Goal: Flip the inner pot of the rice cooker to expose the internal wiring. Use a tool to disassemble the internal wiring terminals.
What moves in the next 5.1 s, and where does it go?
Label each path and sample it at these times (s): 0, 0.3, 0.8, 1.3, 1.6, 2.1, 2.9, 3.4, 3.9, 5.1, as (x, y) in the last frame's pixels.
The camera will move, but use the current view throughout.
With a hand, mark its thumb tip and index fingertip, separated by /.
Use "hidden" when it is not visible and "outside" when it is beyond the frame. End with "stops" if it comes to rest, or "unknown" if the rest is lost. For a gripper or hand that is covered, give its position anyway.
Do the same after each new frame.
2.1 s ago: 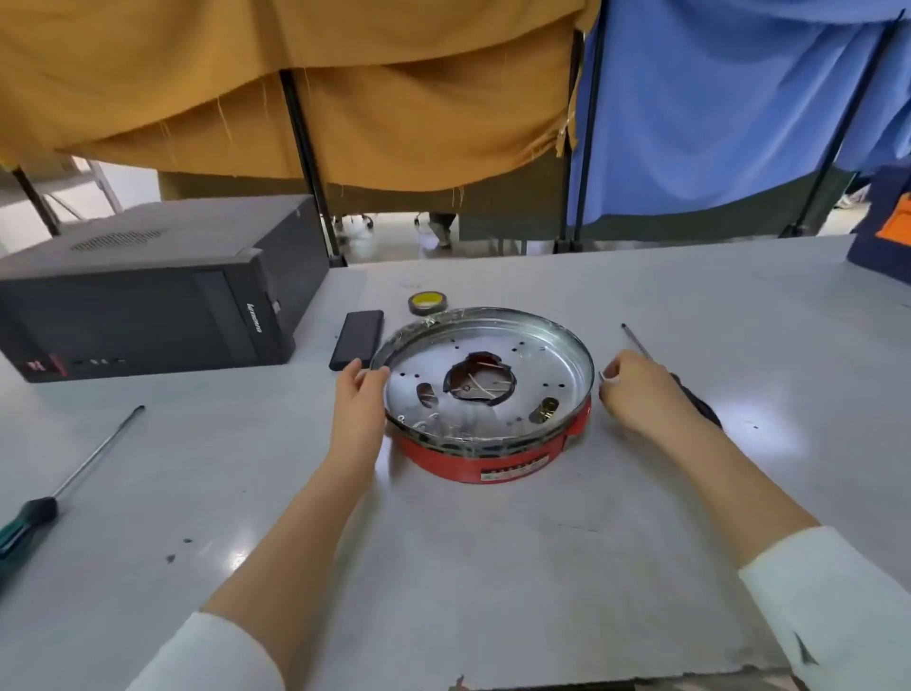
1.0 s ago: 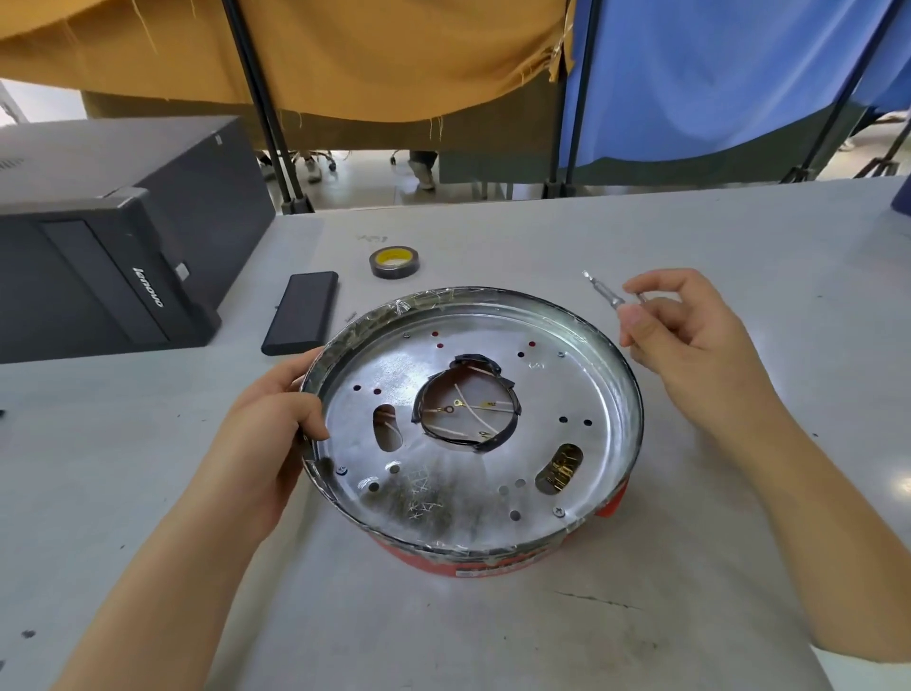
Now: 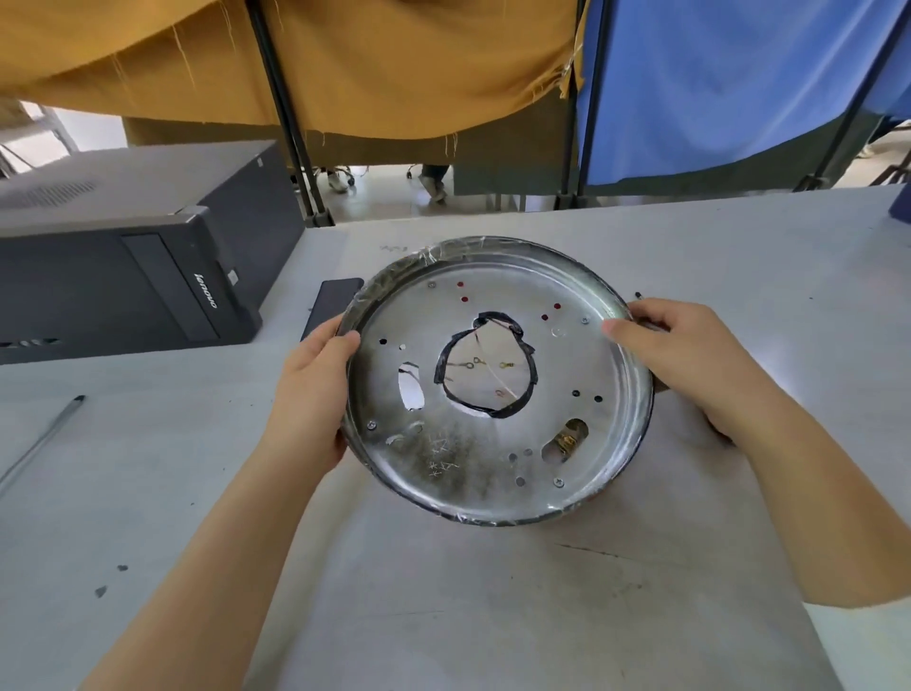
round red and metal rice cooker pot with wiring: (495, 380) (498, 354) (473, 315) (507, 345) (504, 439) (501, 458) (507, 471) (526, 491) (518, 497) (522, 486)
slim silver precision screwdriver: (643, 322) (659, 276) (636, 184) (663, 325) (675, 386) (684, 392) (611, 351) (585, 339) (551, 294) (514, 316)
left hand: (358, 336)/(384, 318) (359, 283)/(393, 308) (332, 219)/(388, 299) (390, 253)/(400, 295) (392, 411)/(410, 396) (359, 396)/(366, 352) (423, 356)/(441, 337) (404, 358)/(400, 330) (460, 362)/(475, 342) (461, 347)/(458, 350)
right hand: (605, 320)/(593, 324) (635, 275)/(657, 306) (573, 232)/(571, 179) (647, 277)/(626, 287) (649, 370)/(636, 343) (644, 386)/(643, 352) (586, 378)/(590, 305) (583, 366)/(555, 314) (533, 273)/(517, 302) (492, 324)/(491, 327)

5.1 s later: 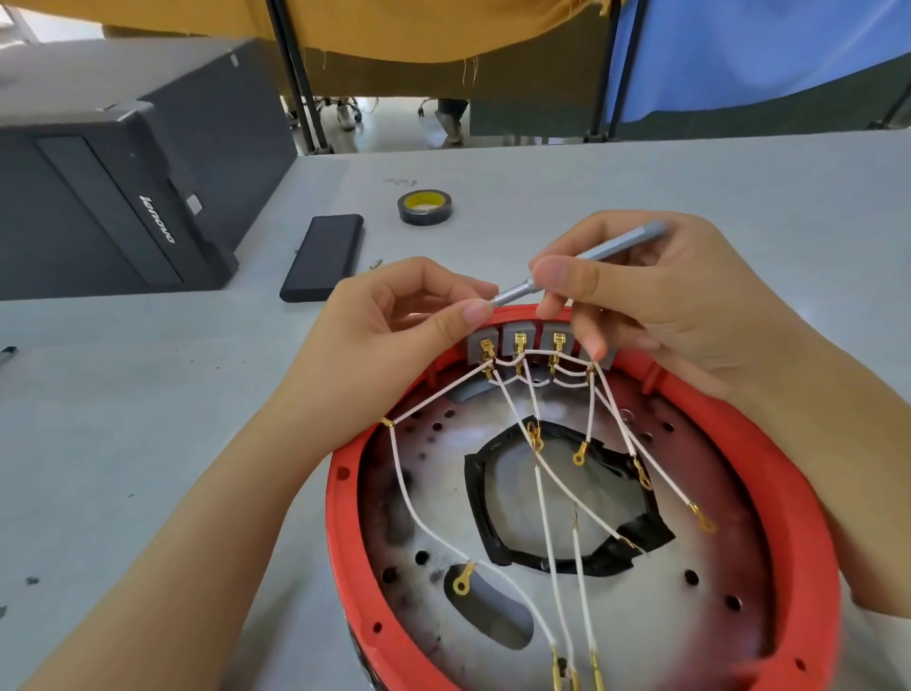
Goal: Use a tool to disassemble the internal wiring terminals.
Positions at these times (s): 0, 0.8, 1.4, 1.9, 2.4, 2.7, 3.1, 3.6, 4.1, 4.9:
slim silver precision screwdriver: (576, 264) (564, 278) (553, 263) (550, 269) (529, 256) (522, 246) (512, 257) (530, 243) (517, 256) (511, 250)
left hand: (491, 306)/(485, 310) (482, 340)/(503, 296) (483, 339)/(505, 296) (459, 349)/(502, 300) (467, 348)/(499, 297) (470, 347)/(499, 302) (464, 351)/(498, 299) stops
right hand: (543, 274)/(538, 279) (512, 274)/(533, 297) (515, 251)/(528, 282) (506, 270)/(521, 290) (487, 241)/(502, 271) (486, 231)/(489, 270) (474, 251)/(484, 280) (490, 234)/(497, 264) (480, 250)/(489, 276) (471, 242)/(484, 269)

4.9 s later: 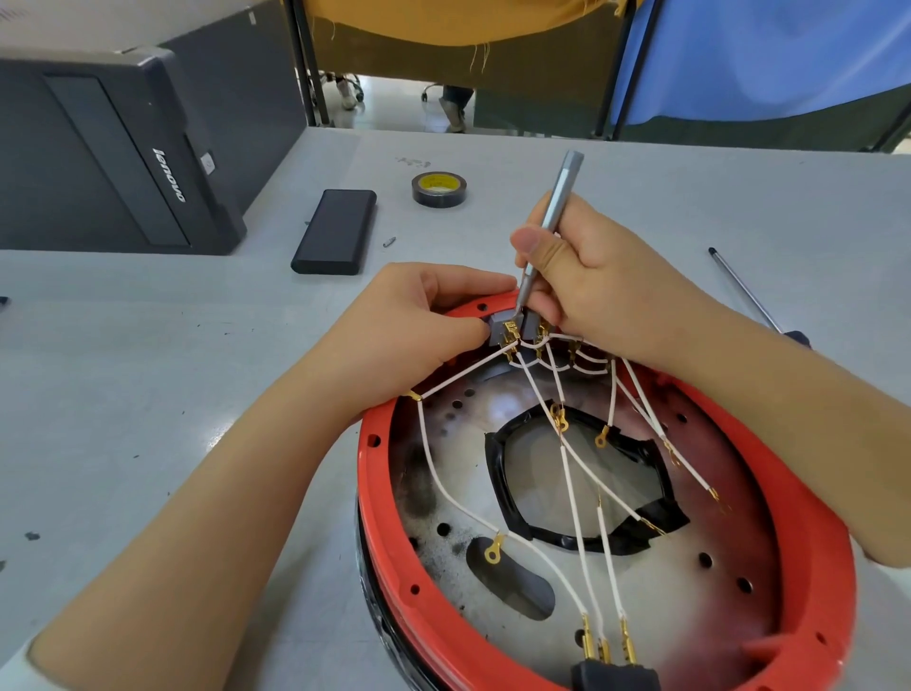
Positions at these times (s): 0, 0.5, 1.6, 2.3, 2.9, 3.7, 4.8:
left hand: (486, 329)/(524, 282) (489, 329)/(525, 281) (485, 331)/(527, 284) (481, 332)/(527, 285) (486, 331)/(534, 288) (492, 330)/(531, 288) (498, 329)/(545, 291)

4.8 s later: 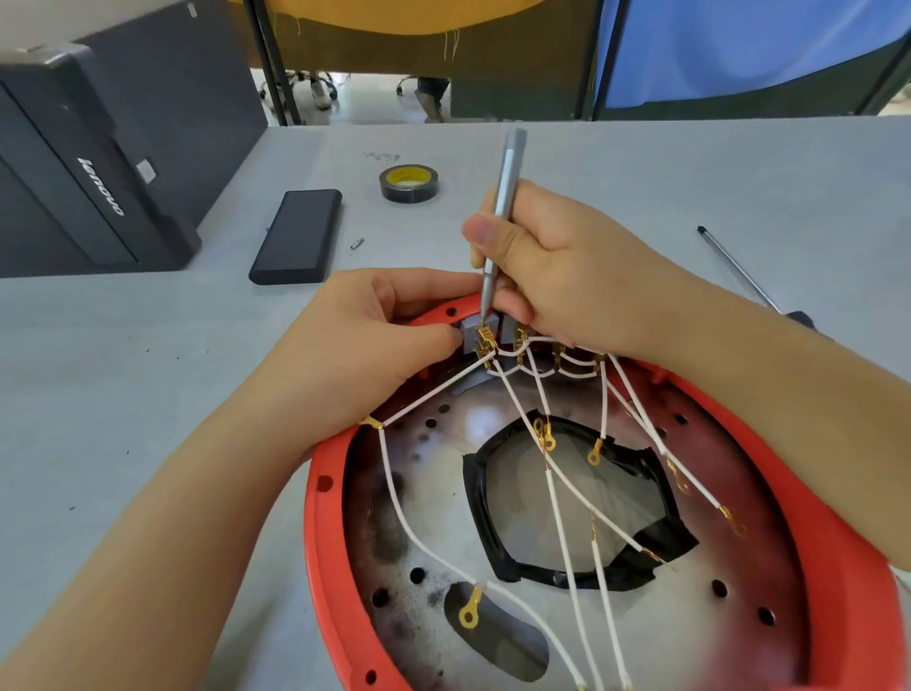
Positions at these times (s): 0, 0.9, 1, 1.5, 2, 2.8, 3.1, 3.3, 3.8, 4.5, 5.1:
slim silver precision screwdriver: (500, 225) (484, 227) (482, 229) (496, 223) (481, 229) (462, 227) (513, 211) (499, 219) (486, 227) (505, 225) (515, 207)
right hand: (455, 209)/(471, 246) (440, 206)/(462, 248) (436, 208)/(461, 250) (450, 223)/(467, 250) (440, 207)/(462, 251) (416, 205)/(447, 252) (477, 191)/(483, 246) (461, 209)/(474, 253) (445, 200)/(468, 256) (470, 201)/(480, 261) (477, 192)/(484, 250)

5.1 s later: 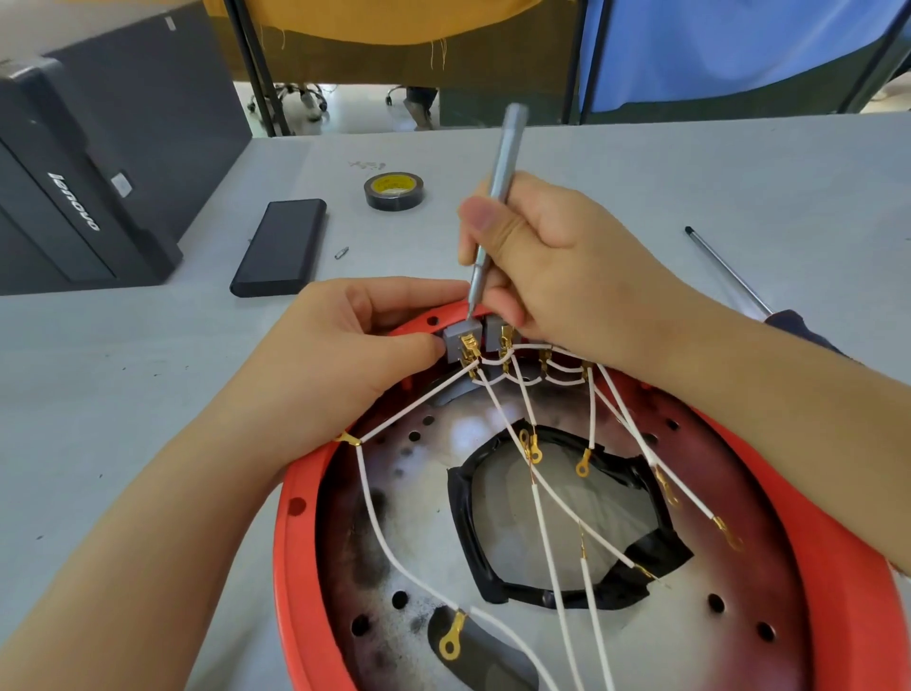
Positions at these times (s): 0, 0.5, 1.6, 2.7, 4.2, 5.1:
round red and metal rice cooker pot with wiring: (575, 530) (573, 526) (574, 526) (592, 569) stops
slim silver precision screwdriver: (494, 211) (473, 226) (476, 227) (560, 229) (483, 248) (492, 248)
left hand: (455, 348)/(491, 294) (461, 350)/(500, 300) (457, 349)/(494, 292) (427, 386)/(472, 317) (430, 333)/(522, 326) (431, 340)/(519, 329)
right hand: (454, 196)/(464, 255) (435, 209)/(448, 264) (436, 210)/(452, 263) (518, 208)/(514, 267) (435, 236)/(453, 291) (449, 229)/(462, 288)

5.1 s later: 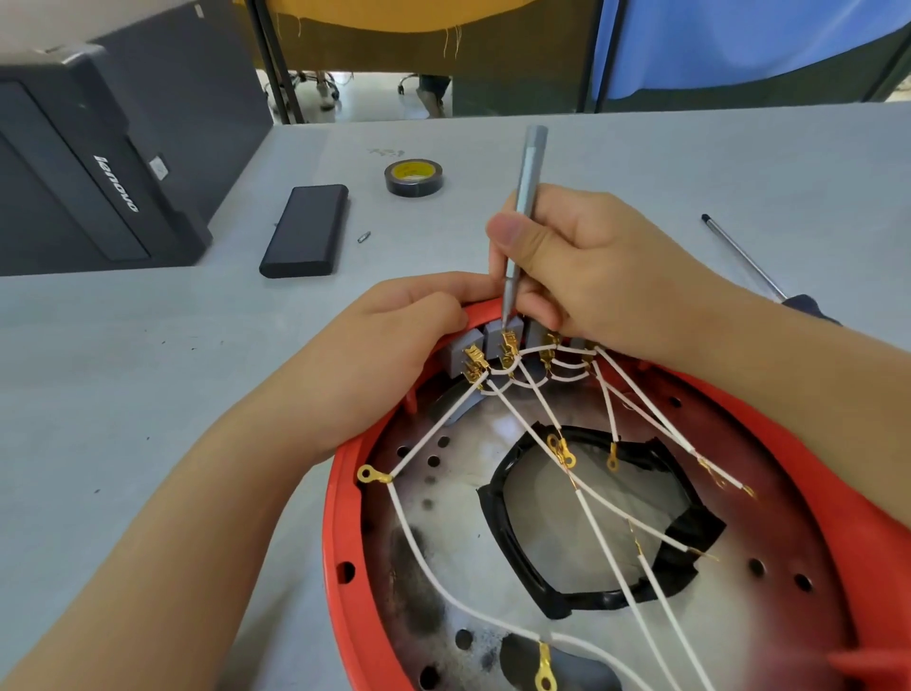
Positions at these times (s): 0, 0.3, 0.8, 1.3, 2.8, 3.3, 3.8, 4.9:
slim silver precision screwdriver: (521, 227) (516, 225) (527, 224) (497, 239) (569, 233) (570, 230) (547, 237) (526, 233)
left hand: (459, 315)/(544, 303) (462, 313)/(543, 305) (459, 315)/(543, 303) (471, 302)/(517, 296) (461, 312)/(537, 294) (464, 312)/(541, 293) (476, 305)/(525, 295) (483, 308)/(512, 306)
right hand: (480, 207)/(491, 264) (479, 211)/(491, 264) (490, 205)/(498, 266) (455, 222)/(483, 276) (531, 215)/(529, 267) (532, 214)/(530, 264) (509, 219)/(517, 276) (483, 213)/(499, 273)

